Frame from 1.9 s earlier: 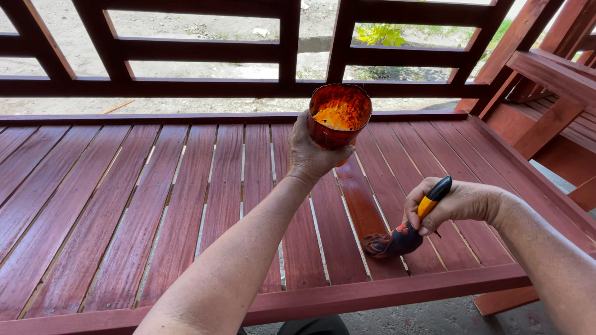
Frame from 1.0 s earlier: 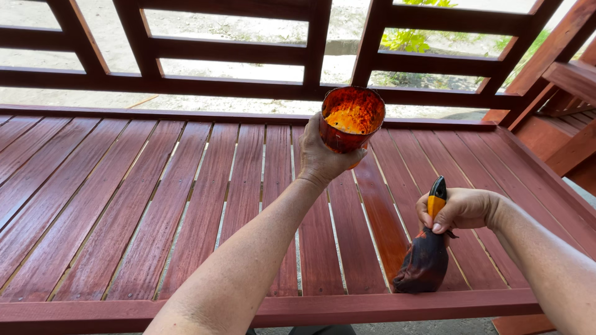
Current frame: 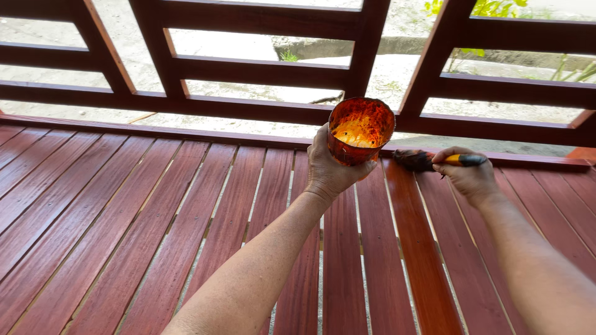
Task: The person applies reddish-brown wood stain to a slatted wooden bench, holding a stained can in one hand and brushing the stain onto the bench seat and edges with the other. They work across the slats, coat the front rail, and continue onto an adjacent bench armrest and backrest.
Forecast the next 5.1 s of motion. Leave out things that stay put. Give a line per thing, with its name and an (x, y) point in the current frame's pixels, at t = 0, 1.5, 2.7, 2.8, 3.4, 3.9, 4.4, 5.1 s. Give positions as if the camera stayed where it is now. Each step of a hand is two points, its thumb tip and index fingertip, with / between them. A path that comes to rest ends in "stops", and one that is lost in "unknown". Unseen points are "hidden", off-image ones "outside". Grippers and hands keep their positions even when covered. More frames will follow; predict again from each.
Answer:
stained plastic cup of wood stain: (360, 132) (356, 129) (358, 127) (358, 129) (333, 123) (338, 126) (326, 149) (306, 154)
paintbrush with yellow and black handle: (438, 161) (448, 183) (426, 302) (434, 319) (411, 163) (415, 179) (435, 158) (300, 142)
left hand: (376, 161)/(345, 121) (374, 160)/(338, 118) (375, 163)/(334, 117) (377, 164)/(337, 117) (350, 153)/(314, 112) (353, 157)/(319, 116) (338, 180)/(302, 135) (319, 186)/(294, 135)
right hand: (432, 167)/(431, 163) (449, 188)/(450, 180) (437, 301)/(427, 287) (438, 318)/(426, 304) (412, 170)/(413, 164) (418, 186)/(417, 179) (440, 169)/(440, 162) (300, 158)/(293, 149)

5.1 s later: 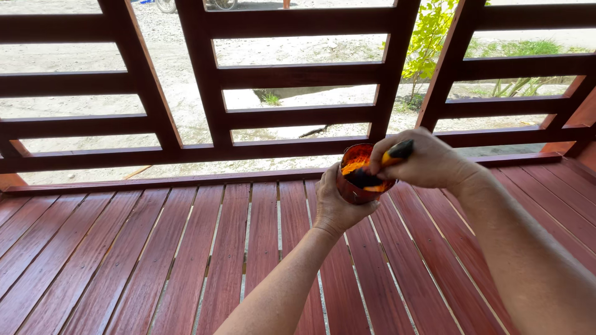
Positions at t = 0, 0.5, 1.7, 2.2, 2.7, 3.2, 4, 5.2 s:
stained plastic cup of wood stain: (361, 176) (417, 163) (474, 127) (440, 127) (462, 142) (473, 139) (458, 140) (445, 142)
paintbrush with yellow and black handle: (375, 165) (483, 130) (485, 191) (457, 168) (524, 219) outside (565, 273) (488, 167)
left hand: (379, 202)/(346, 161) (432, 189)/(405, 151) (495, 146)/(452, 124) (458, 147)/(421, 128) (483, 161)/(442, 139) (495, 160)/(454, 135) (479, 160)/(438, 136) (466, 159)/(428, 140)
right hand: (377, 177)/(371, 171) (479, 135)/(484, 129) (490, 202)/(489, 199) (458, 173)/(457, 171) (530, 225)/(529, 224) outside (576, 271)/(564, 264) (488, 173)/(487, 172)

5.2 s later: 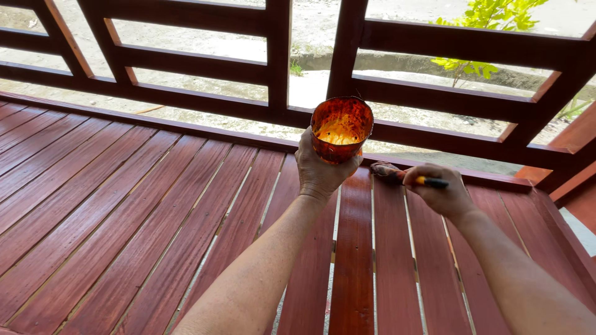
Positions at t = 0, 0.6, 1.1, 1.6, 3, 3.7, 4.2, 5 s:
stained plastic cup of wood stain: (341, 130) (371, 134) (376, 134) (375, 135) (365, 134) (379, 140) (402, 141) (404, 142)
paintbrush with yellow and black handle: (408, 177) (432, 252) outside outside (469, 201) (444, 194) (477, 274) outside
left hand: (361, 156)/(323, 124) (392, 165)/(349, 126) (396, 166)/(355, 125) (396, 166)/(353, 125) (386, 164)/(346, 127) (400, 169)/(360, 132) (423, 176)/(380, 132) (426, 178)/(381, 130)
right hand: (406, 184)/(404, 182) (443, 267)/(435, 263) outside outside/(442, 328) (467, 213)/(462, 208) (446, 203)/(443, 200) (490, 293)/(478, 286) outside

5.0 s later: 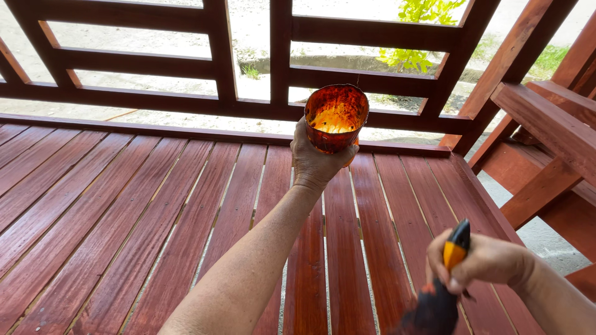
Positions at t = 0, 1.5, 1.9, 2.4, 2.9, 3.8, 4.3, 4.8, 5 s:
stained plastic cup of wood stain: (336, 119) (312, 118) (319, 118) (328, 115) (331, 111) (310, 111) (314, 113) (330, 110) (327, 113)
paintbrush with yellow and black handle: (443, 285) (394, 156) (411, 201) (436, 289) (428, 266) (387, 160) (409, 180) (445, 287) (426, 242)
left hand: (357, 148)/(318, 111) (331, 142)/(295, 114) (339, 143)/(301, 112) (350, 141)/(311, 107) (353, 140)/(313, 104) (331, 138)/(292, 104) (336, 140)/(299, 106) (353, 139)/(312, 102) (350, 141)/(309, 105)
right hand: (456, 289)/(447, 281) (393, 161)/(392, 157) (410, 207)/(408, 206) (451, 303)/(441, 300) (437, 259)/(429, 252) (386, 166)/(386, 162) (414, 183)/(413, 180) (453, 288)/(444, 279) (432, 242)/(428, 232)

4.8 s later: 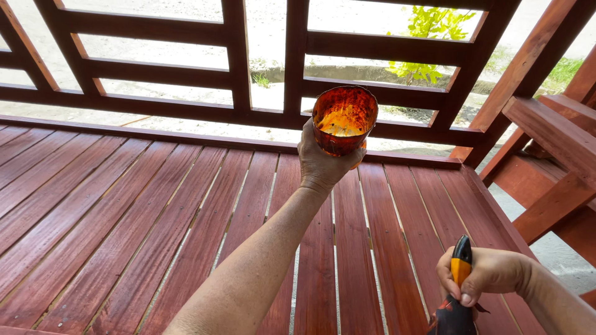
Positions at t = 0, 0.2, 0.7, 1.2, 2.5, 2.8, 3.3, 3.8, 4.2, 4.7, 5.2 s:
stained plastic cup of wood stain: (344, 121) (340, 124) (358, 149) (364, 154) (350, 152) (358, 150) (359, 146) (359, 147) (349, 152) (328, 144) (336, 145)
paintbrush with yellow and black handle: (457, 300) (437, 253) (430, 119) (393, 140) (426, 183) (450, 222) (504, 316) (495, 304) (461, 207) (392, 163) (417, 203)
left hand: (365, 150)/(326, 113) (362, 151)/(322, 116) (363, 178)/(335, 138) (374, 180)/(350, 140) (361, 178)/(337, 148) (371, 176)/(346, 141) (373, 174)/(346, 137) (375, 174)/(347, 139) (362, 176)/(337, 143) (342, 166)/(317, 136) (351, 166)/(322, 135)
right hand: (465, 301)/(456, 291) (444, 254)/(439, 243) (431, 133)/(430, 126) (387, 152)/(384, 149) (428, 192)/(424, 189) (455, 232)/(454, 231) (525, 328)/(514, 318) (495, 298)/(487, 290) (466, 211)/(466, 202) (393, 168)/(392, 166) (423, 212)/(420, 208)

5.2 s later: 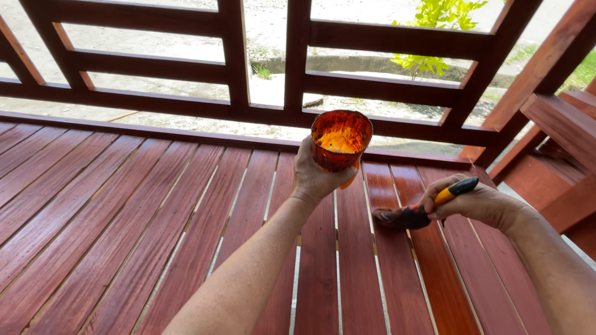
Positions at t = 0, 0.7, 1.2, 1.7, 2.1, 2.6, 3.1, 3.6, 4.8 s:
stained plastic cup of wood stain: (340, 143) (347, 142) (333, 142) (348, 141) (366, 139) (410, 149) (464, 179) (461, 172) (380, 144)
paintbrush with yellow and black handle: (426, 207) (448, 302) (440, 166) (448, 172) (471, 205) (513, 282) outside (548, 326) (466, 166)
left hand: (356, 166)/(325, 133) (363, 171)/(334, 134) (349, 167)/(321, 133) (364, 166)/(335, 133) (382, 167)/(352, 131) (426, 182)/(393, 137) (482, 218)/(448, 162) (479, 209)/(445, 155) (394, 170)/(369, 136)
right hand: (433, 216)/(430, 212) (457, 299)/(448, 289) (438, 173)/(437, 168) (449, 181)/(446, 176) (473, 215)/(470, 210) (525, 298)/(513, 289) outside (551, 320)/(543, 307) (461, 174)/(460, 171)

